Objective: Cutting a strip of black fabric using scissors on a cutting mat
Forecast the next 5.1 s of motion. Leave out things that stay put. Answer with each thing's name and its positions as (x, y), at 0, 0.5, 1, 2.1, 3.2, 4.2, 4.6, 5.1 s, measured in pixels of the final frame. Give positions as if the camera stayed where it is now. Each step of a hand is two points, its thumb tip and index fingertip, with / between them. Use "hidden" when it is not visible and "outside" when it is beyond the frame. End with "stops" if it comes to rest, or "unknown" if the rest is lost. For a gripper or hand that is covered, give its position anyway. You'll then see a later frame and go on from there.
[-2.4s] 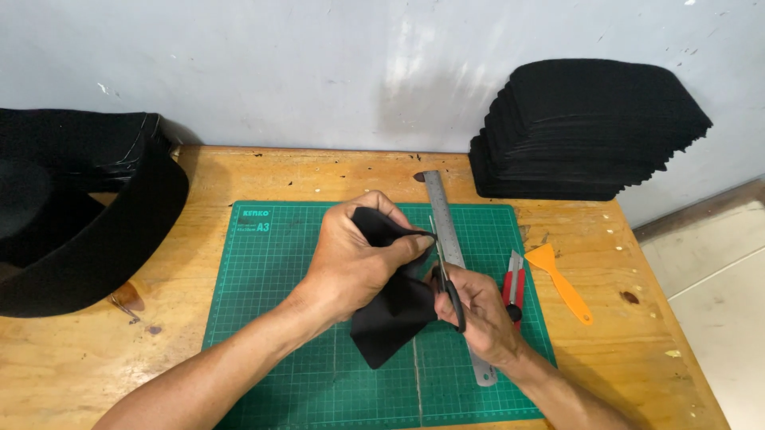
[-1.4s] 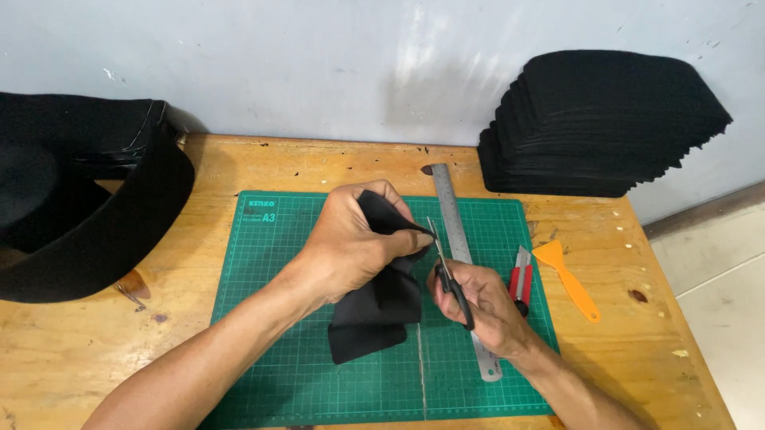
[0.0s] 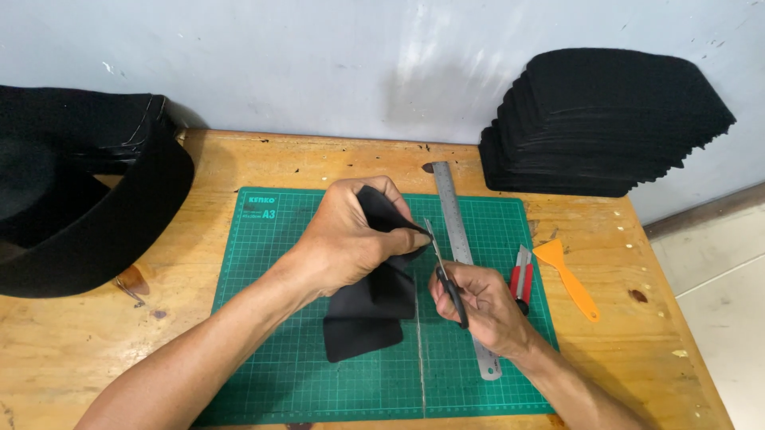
black fabric strip: (377, 284) (368, 281) (361, 280) (359, 278) (364, 283) stops
left hand: (429, 239)/(405, 227) (423, 243)/(399, 227) (410, 240)/(405, 222) (404, 241)/(388, 213) (414, 240)/(395, 212) (404, 241)/(391, 214) stops

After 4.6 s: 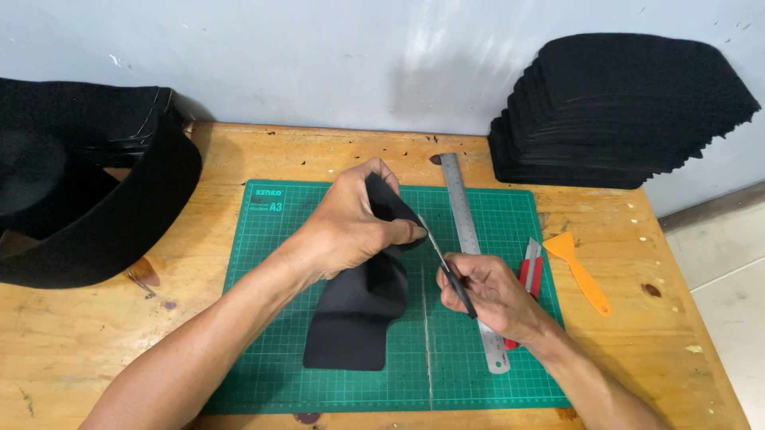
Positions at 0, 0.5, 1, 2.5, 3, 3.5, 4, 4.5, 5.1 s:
black fabric strip: (367, 277) (366, 276) (364, 277) (422, 302) (420, 304) (413, 299) (410, 297) (399, 291) (382, 310)
black-handled scissors: (446, 265) (446, 265) (446, 262) (455, 252) (456, 252) (456, 254) (453, 253) (452, 252) (496, 229)
left hand: (411, 234)/(399, 209) (413, 234)/(396, 207) (411, 233)/(395, 205) (445, 217)/(404, 209) (443, 219)/(403, 210) (437, 220)/(402, 207) (436, 218)/(403, 206) (435, 221)/(403, 204) (445, 253)/(432, 219)
right hand: (435, 292)/(443, 302) (434, 291)/(448, 305) (433, 285)/(453, 303) (440, 271)/(444, 289) (441, 272)/(439, 287) (438, 272)/(448, 291) (438, 273)/(442, 290) (439, 274)/(448, 291) (466, 251)/(489, 214)

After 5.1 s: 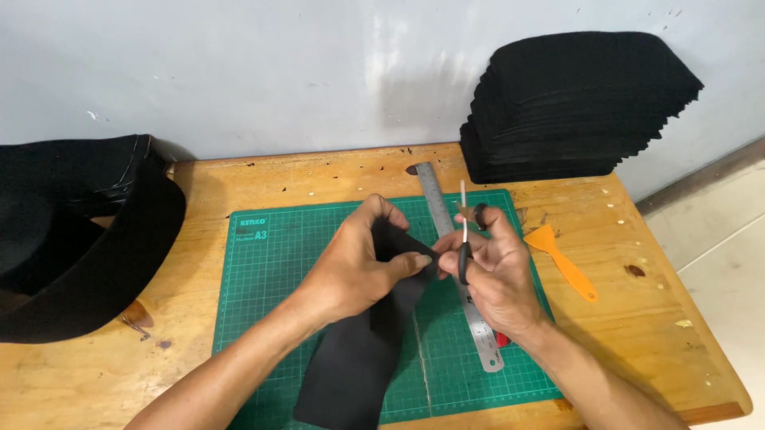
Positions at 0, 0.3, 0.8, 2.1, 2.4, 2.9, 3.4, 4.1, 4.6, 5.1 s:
black fabric strip: (365, 325) (366, 297) (349, 275) (373, 293) (373, 296) (374, 296) stops
black-handled scissors: (466, 233) (488, 209) (497, 208) (428, 257) stops
left hand: (419, 262)/(404, 231) (397, 221)/(377, 199) (351, 173)/(324, 168) (397, 212)/(377, 196) stops
right hand: (440, 258)/(458, 219) (464, 234)/(482, 212) (486, 228)/(465, 234) (423, 284)/(429, 300) (424, 283)/(430, 302) (422, 278)/(430, 300) (424, 282)/(433, 302) (425, 285)/(431, 303) (425, 285)/(430, 302) (424, 279)/(429, 296)

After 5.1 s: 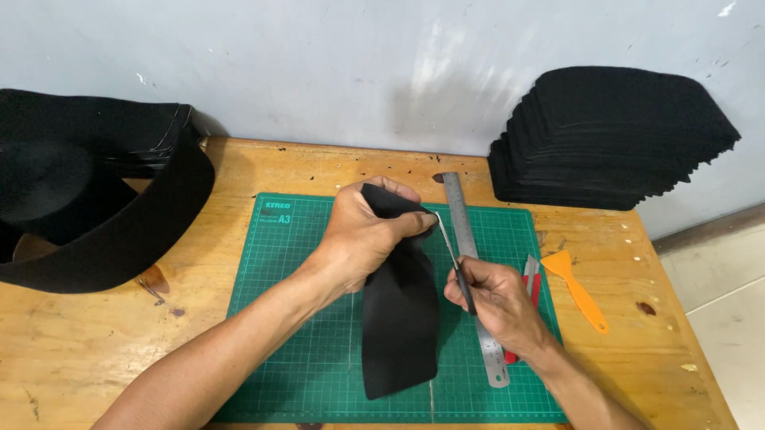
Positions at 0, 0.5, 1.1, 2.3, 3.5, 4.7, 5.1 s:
black fabric strip: (399, 289) (407, 287) (413, 296) (435, 313) (434, 317) (432, 317) (432, 305)
black-handled scissors: (457, 265) (496, 238) (496, 245) (474, 255) (460, 261) (462, 262) (469, 256)
left hand: (435, 218)/(415, 202) (446, 217)/(435, 195) (437, 210)/(429, 189) (443, 213)/(406, 218) (441, 221)/(413, 223) (441, 222)/(411, 223) (446, 217)/(406, 218)
right hand: (450, 285)/(451, 303) (494, 244)/(491, 282) (486, 261)/(478, 284) (466, 271)/(456, 285) (457, 272)/(442, 290) (455, 274)/(449, 293) (462, 270)/(473, 297)

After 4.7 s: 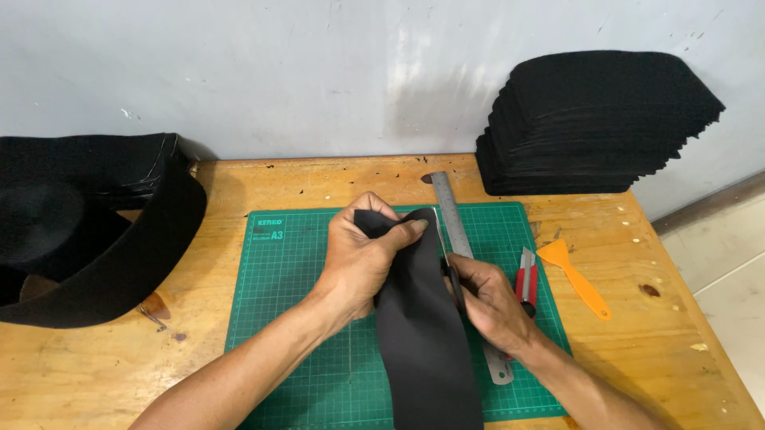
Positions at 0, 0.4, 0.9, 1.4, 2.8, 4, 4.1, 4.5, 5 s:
black fabric strip: (421, 320) (418, 309) (423, 305) (425, 305) (418, 305) (380, 295) (388, 291) (390, 292) (388, 308)
black-handled scissors: (448, 263) (455, 255) (447, 259) (447, 259) (448, 259) (479, 240) (476, 245) (459, 252) (477, 240)
left hand: (422, 224)/(391, 229) (426, 220)/(385, 224) (421, 217)/(384, 222) (422, 219)/(389, 224) (424, 223)/(389, 225) (412, 230)/(407, 243) (409, 226)/(414, 241) (439, 241)/(414, 238) (453, 280)/(452, 265)
right hand: (441, 276)/(439, 294) (449, 271)/(463, 296) (440, 284)/(416, 277) (441, 280)/(431, 291) (440, 276)/(446, 296) (459, 266)/(477, 245) (456, 269)/(476, 248) (442, 280)/(452, 253) (453, 264)/(477, 241)

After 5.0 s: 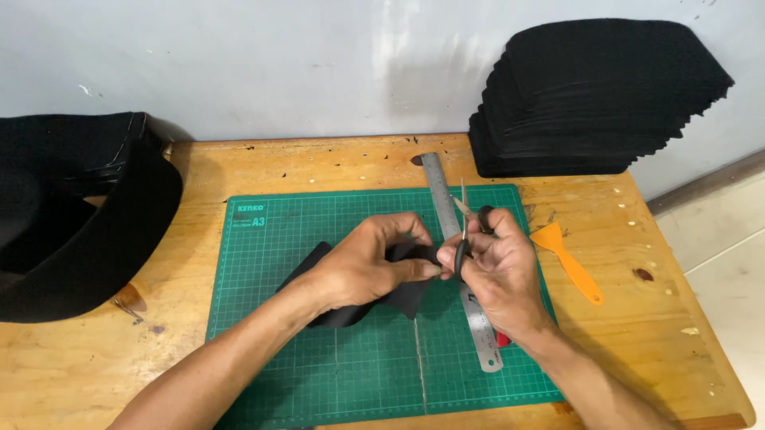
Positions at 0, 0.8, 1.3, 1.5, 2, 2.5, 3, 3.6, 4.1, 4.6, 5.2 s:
black fabric strip: (373, 299) (369, 257) (369, 263) (369, 264) (380, 279) (370, 279) (364, 276) (378, 280) (390, 285) (388, 289) (380, 285)
black-handled scissors: (466, 227) (449, 245) (442, 253) (442, 253) (445, 255) (443, 256) (443, 262) (445, 259) (446, 258) (445, 261) (445, 264)
left hand: (440, 269)/(440, 254) (411, 214)/(425, 215) (411, 212)/(425, 214) (415, 217)/(429, 218) (415, 216)/(424, 216) (413, 223)/(426, 225) (408, 228)/(423, 236) (417, 219)/(429, 221) (428, 221)/(438, 222) (432, 221)/(436, 235) (429, 225)/(434, 237)
right hand: (441, 252)/(467, 228) (433, 263)/(446, 279) (424, 271)/(442, 290) (423, 271)/(441, 289) (427, 270)/(439, 291) (430, 278)/(442, 295) (427, 280)/(439, 297) (422, 276)/(439, 294) (429, 271)/(437, 291) (434, 281)/(436, 292) (430, 282)/(433, 293)

